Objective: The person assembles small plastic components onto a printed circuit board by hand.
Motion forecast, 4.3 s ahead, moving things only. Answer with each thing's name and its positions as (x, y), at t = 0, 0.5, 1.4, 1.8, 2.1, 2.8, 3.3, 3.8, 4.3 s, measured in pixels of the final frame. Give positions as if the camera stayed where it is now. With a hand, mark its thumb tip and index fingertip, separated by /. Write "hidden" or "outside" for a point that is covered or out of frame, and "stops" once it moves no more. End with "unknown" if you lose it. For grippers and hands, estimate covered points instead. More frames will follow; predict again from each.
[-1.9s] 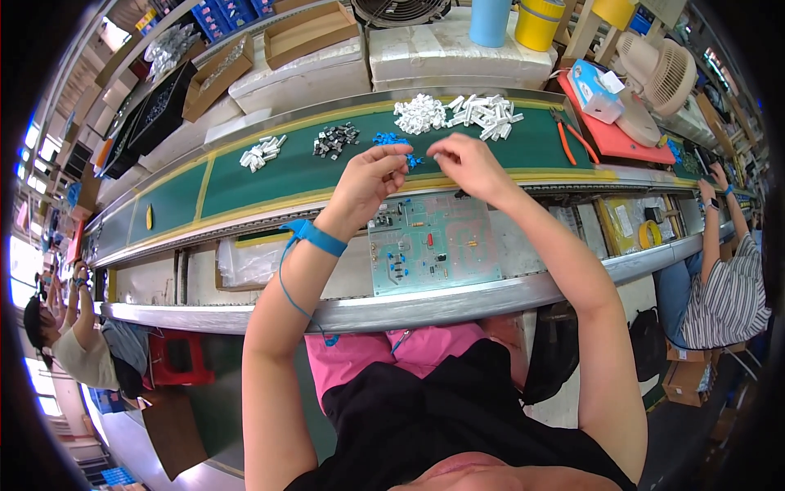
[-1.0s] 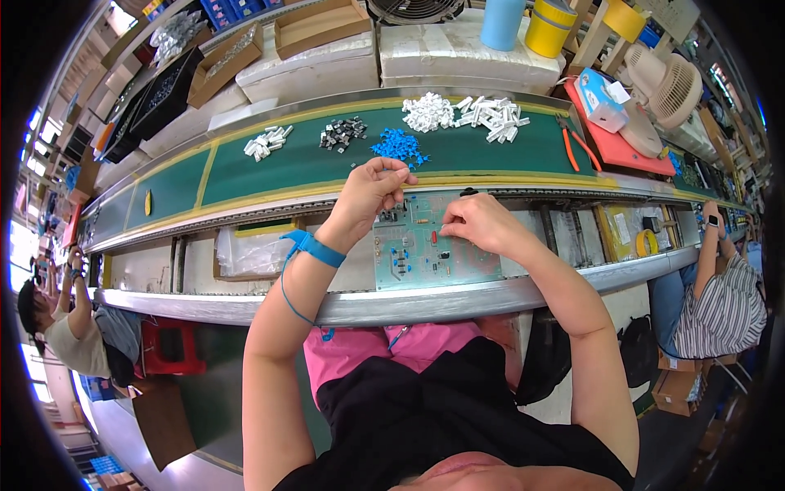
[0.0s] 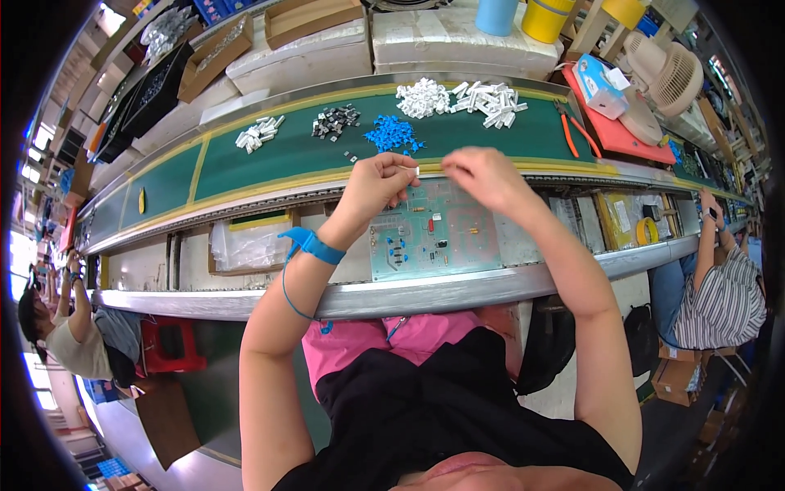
small white connector: (417, 172) (460, 195) stops
small white connector: hidden hidden hidden (430, 161) (429, 205) stops
small white connector: hidden hidden hidden hidden hidden hidden hidden (429, 131) (442, 255)
left hand: (410, 173)/(413, 169) (452, 198)/(449, 191) (407, 172)/(417, 162) (373, 152)/(380, 152) (372, 154)/(377, 152) (370, 155)/(378, 149) (384, 167)/(383, 170) (389, 189)/(390, 186) (387, 187)/(389, 186)
right hand: (446, 177)/(445, 171) (450, 111)/(448, 110) (452, 124)/(454, 126) (437, 161)/(435, 155) (440, 209)/(439, 202) (440, 205)/(437, 197) (434, 117)/(436, 111) (437, 137)/(432, 131) (448, 262)/(450, 251)

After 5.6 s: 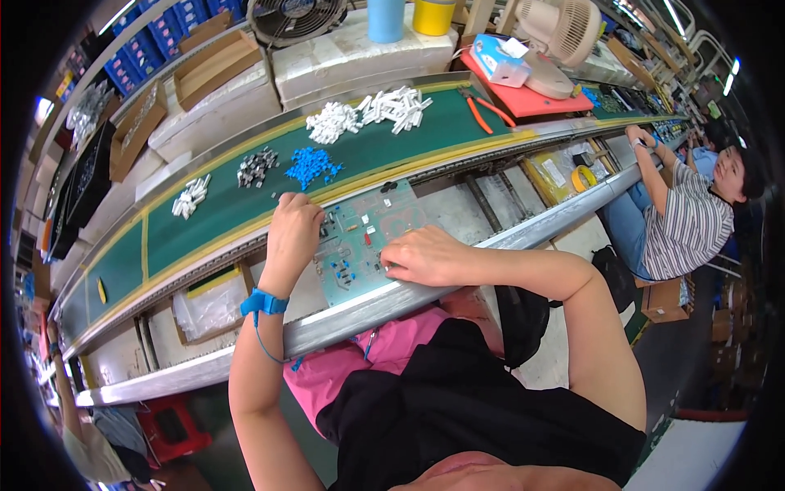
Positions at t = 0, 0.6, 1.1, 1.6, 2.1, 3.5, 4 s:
long white connector: hidden hidden hidden (399, 129) (398, 182) (410, 197) (410, 197)
left hand: (322, 214)/(321, 216) (329, 209)/(324, 210) (322, 201)/(320, 200) (319, 199)/(319, 199) (316, 200)/(316, 198) (193, 214)/(195, 206) (189, 197)/(186, 197)
right hand: (394, 274)/(397, 264) (397, 273)/(399, 263) (404, 160)/(393, 151) (403, 132)/(395, 124) (417, 177)/(415, 174) (414, 131)/(419, 129) (424, 132)/(426, 129)

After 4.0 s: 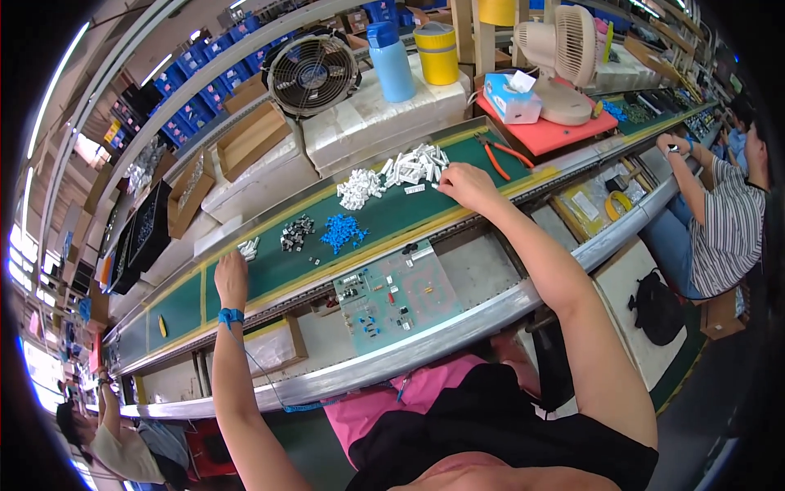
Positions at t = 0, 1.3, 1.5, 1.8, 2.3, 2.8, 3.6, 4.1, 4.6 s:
green printed circuit board: (395, 297) (395, 297) (395, 297) (395, 297) (395, 297) (395, 297) (406, 294) (511, 243) (554, 221)
long white connector: (437, 187) (420, 256) (418, 256) (414, 257) (408, 258) (409, 259) (574, 181) stops
white plastic connector: hidden (420, 308) hidden hidden hidden hidden (451, 305) (451, 305) hidden
left hand: (243, 260)/(240, 260) (418, 313)/(419, 306) (431, 318)/(435, 307) (441, 319)/(444, 312) (440, 318)/(442, 311) (438, 321)/(443, 314) (305, 266)/(294, 244) (322, 272)/(313, 248) (321, 280)/(313, 254)
right hand: (445, 190)/(447, 186) (431, 257)/(425, 257) (426, 258)/(424, 259) (426, 259)/(423, 258) (425, 261)/(411, 255) (413, 256)/(404, 250) (373, 386)/(354, 364) (469, 308)/(471, 295) (470, 113)/(452, 88)

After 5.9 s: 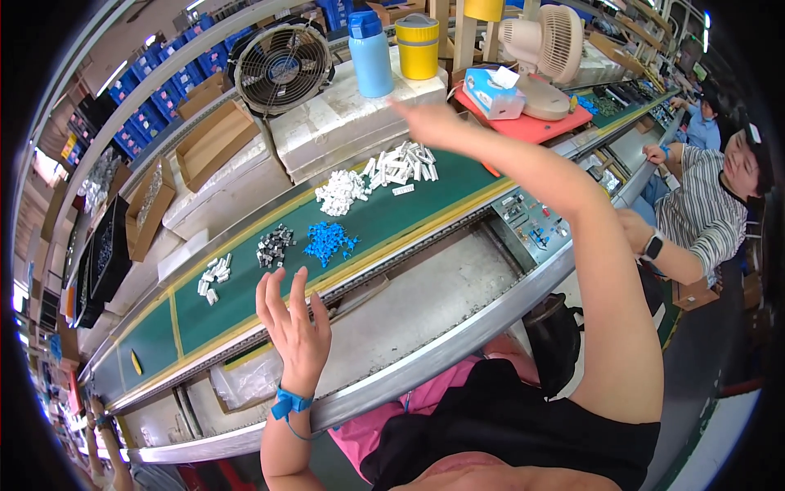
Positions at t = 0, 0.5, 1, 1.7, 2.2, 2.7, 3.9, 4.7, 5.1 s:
left hand: (308, 298)/(303, 269) (327, 300)/(335, 267) (341, 308)/(348, 276) (341, 313)/(350, 281) (344, 314)/(352, 282) unknown
right hand: (419, 126)/(393, 103) (343, 309)/(332, 297) (349, 329)/(354, 320) (349, 329)/(352, 322) (352, 330)/(354, 323) (352, 329)/(355, 323) (348, 327)/(351, 320) stops

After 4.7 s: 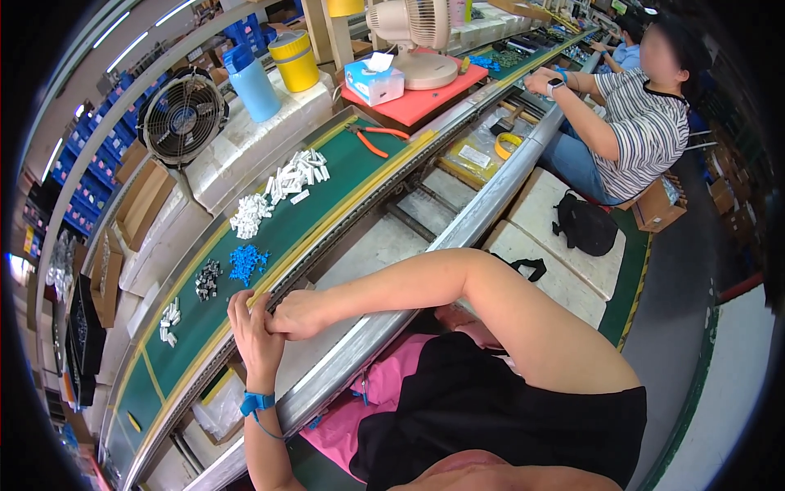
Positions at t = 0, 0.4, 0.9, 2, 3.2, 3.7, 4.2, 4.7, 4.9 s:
green printed circuit board: hidden hidden hidden hidden (165, 470) (211, 414) (306, 316) stops
left hand: (265, 321)/(266, 296) (265, 320)/(266, 296) (264, 321)/(265, 298) (219, 372)/(205, 359) (182, 472)/(179, 476) (258, 432)/(245, 425) (272, 301)/(267, 294) (245, 283)/(243, 276) (243, 281)/(242, 275)
right hand: (285, 335)/(283, 330) (286, 335)/(283, 329) (285, 336)/(282, 330) (286, 311)/(261, 306) (278, 260)/(272, 260) (282, 250)/(281, 249) (285, 236)/(284, 233) (298, 236)/(297, 232) (298, 235)/(295, 231)

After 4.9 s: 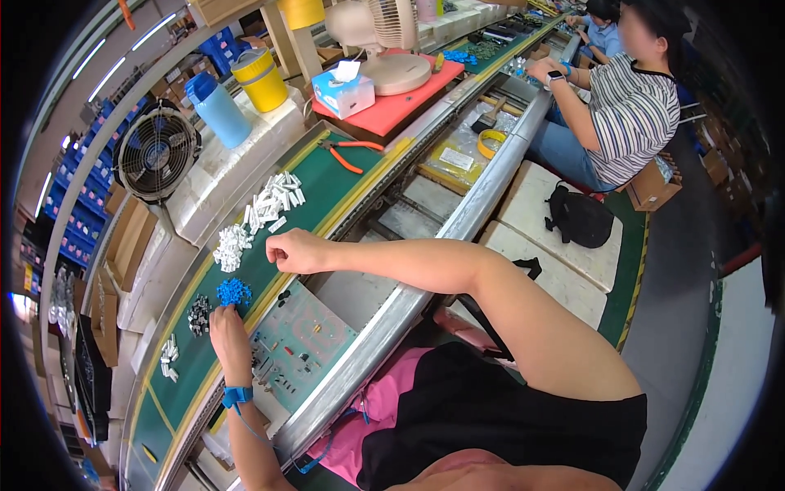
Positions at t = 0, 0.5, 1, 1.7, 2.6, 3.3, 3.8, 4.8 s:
small black component: hidden hidden (219, 298) (230, 341) (278, 381) (282, 379) (283, 380) hidden
small blue component: hidden hidden hidden hidden hidden hidden (275, 284) (287, 367)
left hand: (233, 314)/(232, 308) (223, 303)/(222, 300) (211, 300)/(215, 293) (228, 343)/(232, 338) (279, 384)/(277, 382) (282, 382)/(279, 378) (266, 387)/(258, 372) (260, 400)/(261, 387)
right hand: (280, 264)/(277, 260) (282, 260)/(278, 255) (284, 257)/(282, 253) (287, 255)/(285, 252) (287, 255)/(284, 253) (287, 255)/(285, 253) (281, 285)/(278, 282) (294, 362)/(290, 357)

